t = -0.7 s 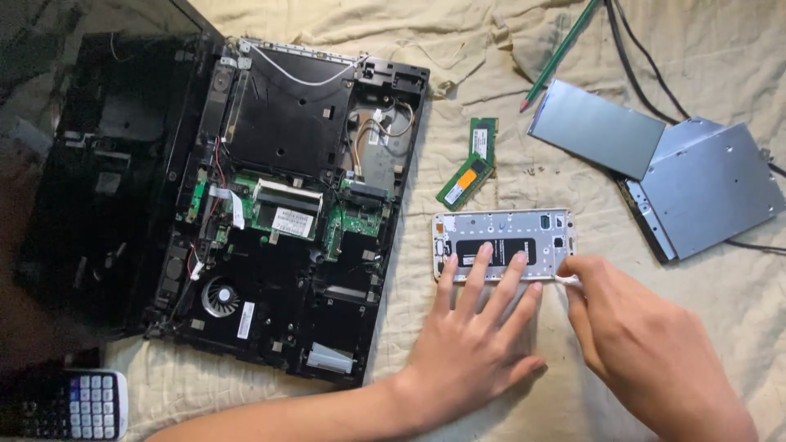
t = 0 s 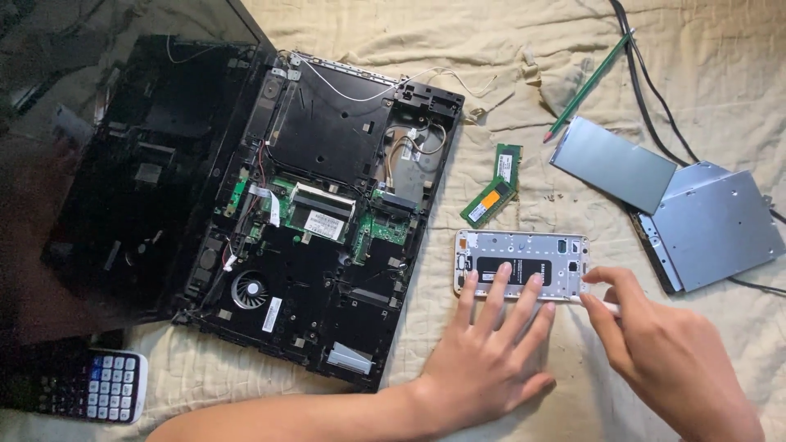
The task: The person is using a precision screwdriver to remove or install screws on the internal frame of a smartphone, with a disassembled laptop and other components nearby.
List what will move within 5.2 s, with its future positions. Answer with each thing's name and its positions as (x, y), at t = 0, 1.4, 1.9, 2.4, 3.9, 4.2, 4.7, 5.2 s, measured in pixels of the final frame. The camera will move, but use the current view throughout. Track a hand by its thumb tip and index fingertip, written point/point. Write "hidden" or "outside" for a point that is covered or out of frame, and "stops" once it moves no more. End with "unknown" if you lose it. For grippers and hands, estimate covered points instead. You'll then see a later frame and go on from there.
small white precision screwdriver: (601, 304) (591, 297) (618, 295) hidden (590, 290) (591, 289) (585, 295) (591, 289)
left hand: (553, 378)/(548, 303) (555, 393)/(553, 316) (558, 396)/(554, 315) (553, 384)/(550, 306) stops
right hand: (594, 306)/(602, 278) (592, 313)/(595, 289) (610, 302)/(618, 292) (600, 312)/(598, 304) (590, 298)/(613, 293) (616, 317)/(588, 286) (579, 319)/(604, 294) (580, 302)/(621, 307)

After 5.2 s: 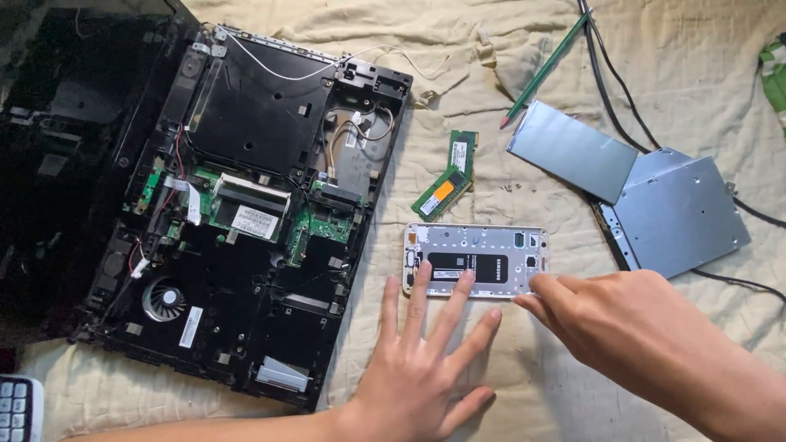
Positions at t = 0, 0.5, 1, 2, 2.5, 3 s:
right hand: (526, 309)/(566, 314) (537, 314)/(578, 309) (542, 309)/(562, 303) (560, 324)/(552, 307) (540, 307)/(545, 303) (540, 307)/(550, 300)

